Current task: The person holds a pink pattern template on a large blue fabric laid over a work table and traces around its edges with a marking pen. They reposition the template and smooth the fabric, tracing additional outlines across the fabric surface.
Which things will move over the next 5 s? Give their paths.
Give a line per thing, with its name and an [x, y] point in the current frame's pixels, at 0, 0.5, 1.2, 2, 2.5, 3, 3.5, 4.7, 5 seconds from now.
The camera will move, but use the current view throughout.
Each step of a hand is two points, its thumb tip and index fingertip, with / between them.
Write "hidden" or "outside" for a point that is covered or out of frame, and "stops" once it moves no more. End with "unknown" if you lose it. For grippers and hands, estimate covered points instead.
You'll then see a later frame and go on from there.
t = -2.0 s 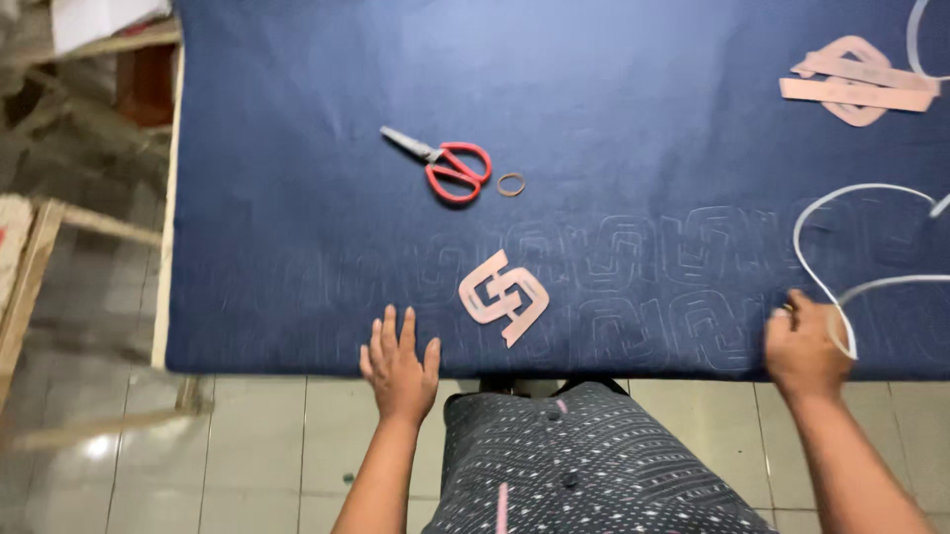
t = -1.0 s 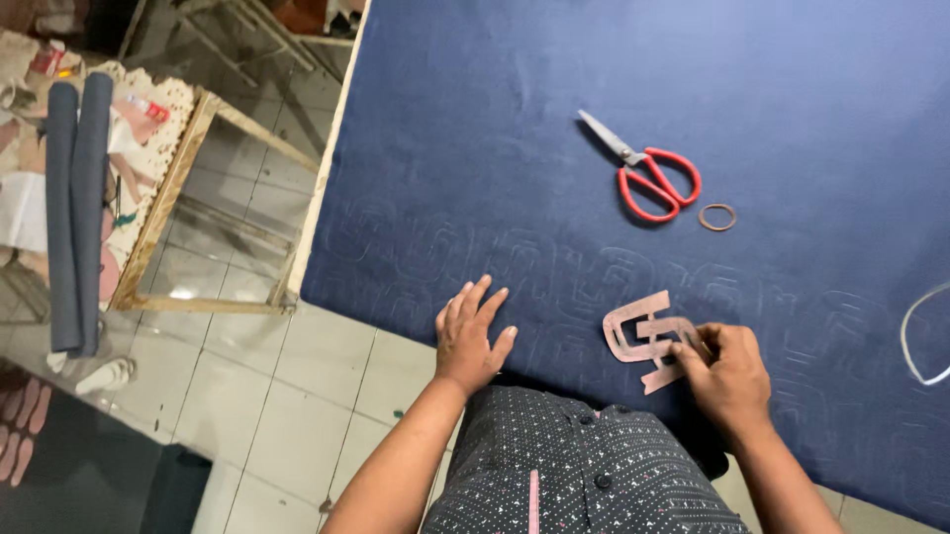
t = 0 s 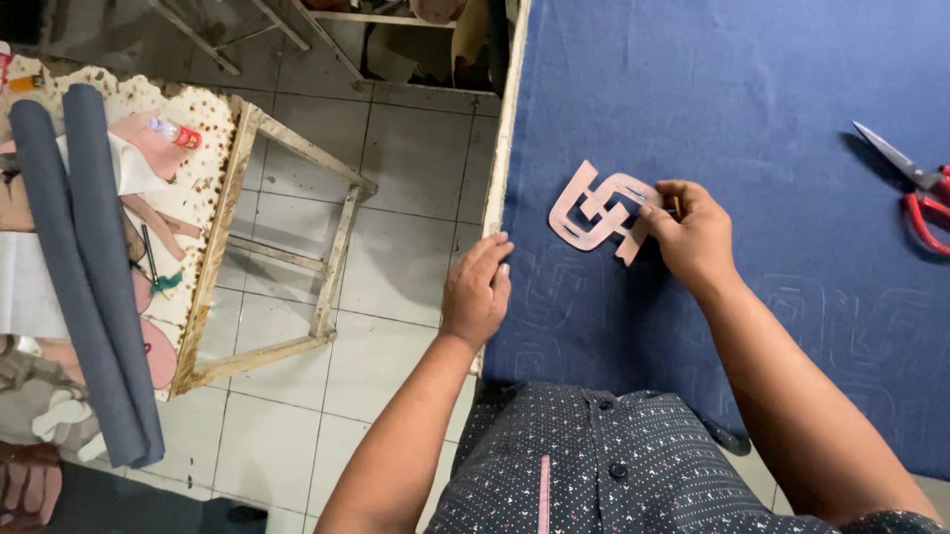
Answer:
pink interlocking pattern template: [604, 212] [617, 154] [587, 200] [576, 189] [573, 184] stops
thin gold marking pen: [675, 205] [699, 182] [673, 189] [645, 197] [646, 195] [645, 196] [643, 196] [642, 197] hidden
left hand: [502, 270]/[508, 246] [510, 253]/[511, 235] [514, 234]/[516, 208] [525, 229]/[526, 189] [522, 226]/[526, 190] [511, 220]/[526, 189] [508, 220]/[524, 192] [522, 217]/[524, 189] [550, 223]/[560, 213]
right hand: [648, 207]/[659, 186] [663, 181]/[669, 164] [636, 240]/[642, 207] [622, 214]/[638, 163] [619, 216]/[632, 164] [619, 217]/[631, 166] stops

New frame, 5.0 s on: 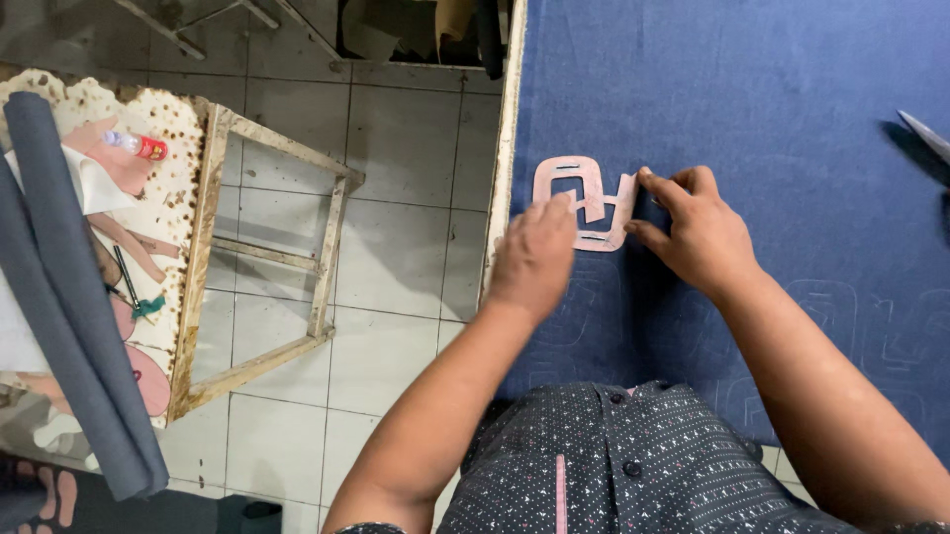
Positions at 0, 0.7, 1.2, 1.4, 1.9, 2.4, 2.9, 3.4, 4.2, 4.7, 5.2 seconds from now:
thin gold marking pen: hidden hidden hidden hidden [646, 196] [631, 223] [590, 208] [602, 188] [563, 217] [548, 239] [575, 205]
left hand: [561, 235]/[571, 222] [605, 268]/[588, 223] [593, 255]/[583, 212] [592, 247]/[584, 207] [584, 246]/[587, 206] [560, 235]/[568, 204] [551, 226]/[562, 214] [543, 225]/[540, 206] [534, 219]/[540, 208] [535, 220]/[541, 209] [538, 218]/[544, 198]
right hand: [632, 229]/[644, 174] [536, 223]/[541, 221] [540, 172]/[542, 171] [564, 160]/[565, 157] [629, 202]/[632, 194] [625, 228]/[628, 222] [601, 215]/[604, 209] [599, 192]/[600, 185] [575, 225]/[574, 218] [559, 250]/[556, 242] [574, 210]/[575, 204]

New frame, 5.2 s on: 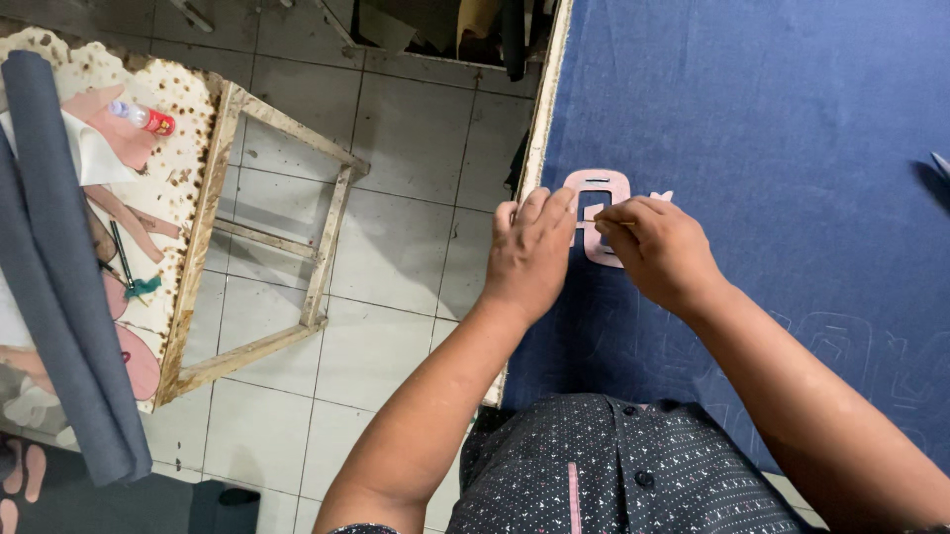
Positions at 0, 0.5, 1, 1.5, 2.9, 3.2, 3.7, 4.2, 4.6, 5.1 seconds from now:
thin gold marking pen: [606, 221] [610, 209] [622, 223] [664, 231] [667, 247] [649, 272] [595, 229] [622, 254] [645, 221] [625, 183]
left hand: [564, 230]/[572, 210] [591, 252]/[574, 216] [595, 250]/[596, 213] [600, 259]/[595, 220] [602, 260]/[606, 214] [597, 258]/[598, 221] [570, 235]/[592, 204] [598, 255]/[594, 222] stops
right hand: [604, 226]/[605, 220] [609, 211]/[608, 202] [629, 235]/[631, 225] [661, 237]/[660, 230] [676, 253]/[675, 249] [648, 281]/[653, 271] [604, 236]/[605, 231] [631, 262]/[638, 255] [644, 233]/[654, 227] [619, 187]/[619, 180]

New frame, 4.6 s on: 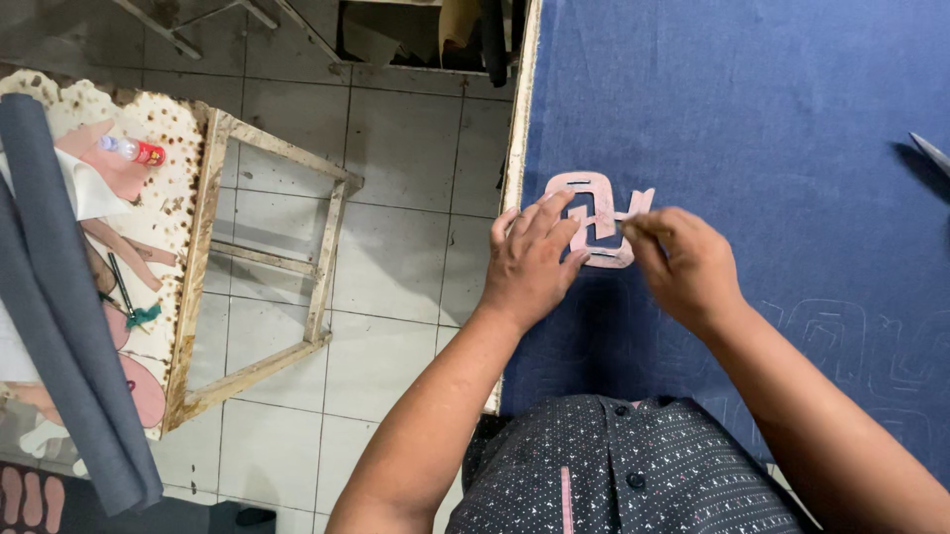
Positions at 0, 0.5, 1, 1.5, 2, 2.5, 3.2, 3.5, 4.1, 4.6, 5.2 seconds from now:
pink interlocking pattern template: [597, 220] [597, 220] [593, 223] [754, 218] [720, 227] [715, 234] [716, 236] [715, 236] [716, 236] [710, 232] [718, 234]
thin gold marking pen: [626, 221] [605, 184] hidden hidden hidden hidden hidden hidden hidden hidden hidden
left hand: [584, 257]/[578, 226] [580, 255]/[576, 226] [582, 248]/[564, 198] [579, 247]/[570, 209] [656, 276]/[656, 242] [652, 273]/[654, 252] [652, 272]/[654, 251] [652, 272]/[654, 251] [651, 271]/[653, 251] [699, 276]/[711, 245] [701, 299]/[696, 254]
right hand: [626, 233]/[635, 226] [599, 188]/[599, 182] [592, 200]/[587, 162] [776, 246]/[782, 240] [760, 271]/[801, 234] [755, 280]/[769, 230] [754, 282]/[769, 232] [755, 282]/[768, 232] [754, 283]/[769, 233] [750, 280]/[764, 234] [673, 252]/[668, 243]

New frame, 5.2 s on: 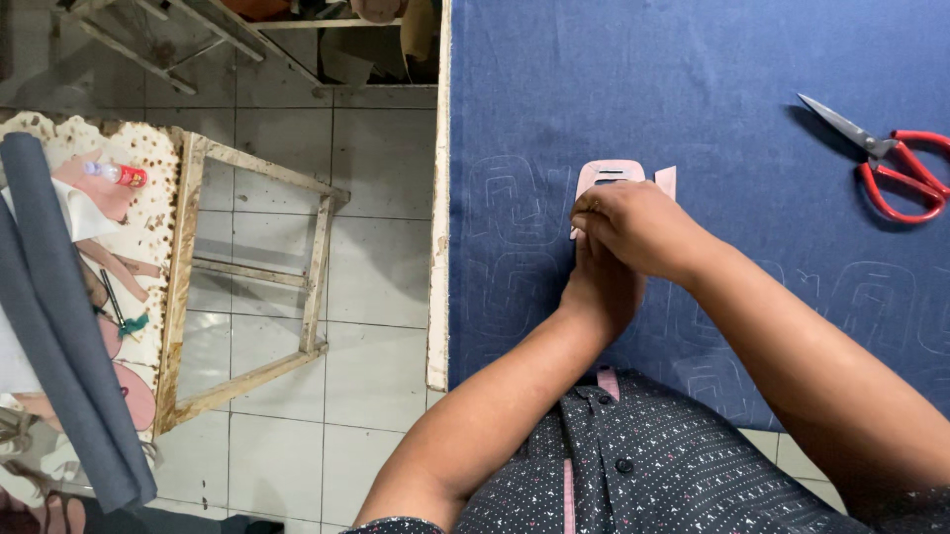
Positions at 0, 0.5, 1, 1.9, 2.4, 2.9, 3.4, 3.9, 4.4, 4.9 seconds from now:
thin gold marking pen: hidden hidden hidden [658, 222] [644, 201] [647, 174] [603, 206] [599, 239] [582, 240] [620, 205]
left hand: [631, 269]/[623, 228] [627, 253]/[625, 216] [627, 254]/[632, 220] [599, 244]/[617, 229] [585, 226]/[598, 213] [575, 217]/[585, 202] [575, 217]/[580, 212] [577, 219]/[583, 211] stops
right hand: [581, 221]/[580, 215] [587, 179]/[585, 179] [647, 166]/[647, 167] [658, 229]/[660, 221] [646, 206]/[652, 200] [646, 179]/[651, 175] [609, 211]/[612, 204] [610, 249]/[608, 242] [590, 251]/[589, 244] [621, 215]/[627, 207]

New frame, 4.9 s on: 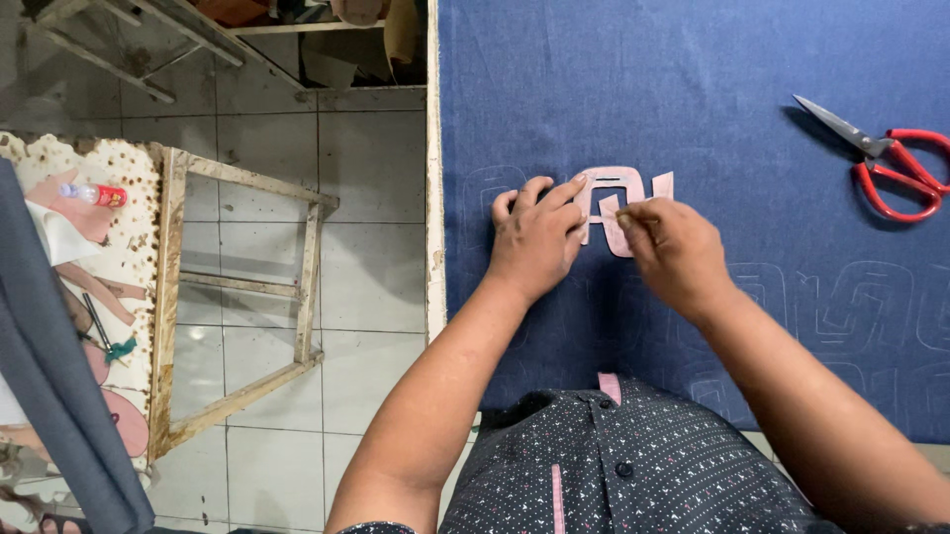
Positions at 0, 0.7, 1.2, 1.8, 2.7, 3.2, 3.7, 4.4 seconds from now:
thin gold marking pen: [619, 215] [616, 201] [630, 207] [673, 229] [687, 174] [692, 227] [632, 248] [651, 248]
left hand: [578, 235]/[578, 223] [580, 232]/[599, 211] [612, 243]/[607, 220] [617, 245]/[610, 215] [615, 245]/[622, 214] [615, 245]/[614, 213] [588, 230]/[609, 209] [621, 252]/[610, 211]
right hand: [620, 225]/[626, 216] [622, 206]/[623, 197] [637, 208]/[642, 204] [669, 234]/[675, 228] [678, 175]/[682, 171] [692, 235]/[695, 228] [631, 256]/[633, 249] [659, 255]/[661, 248]

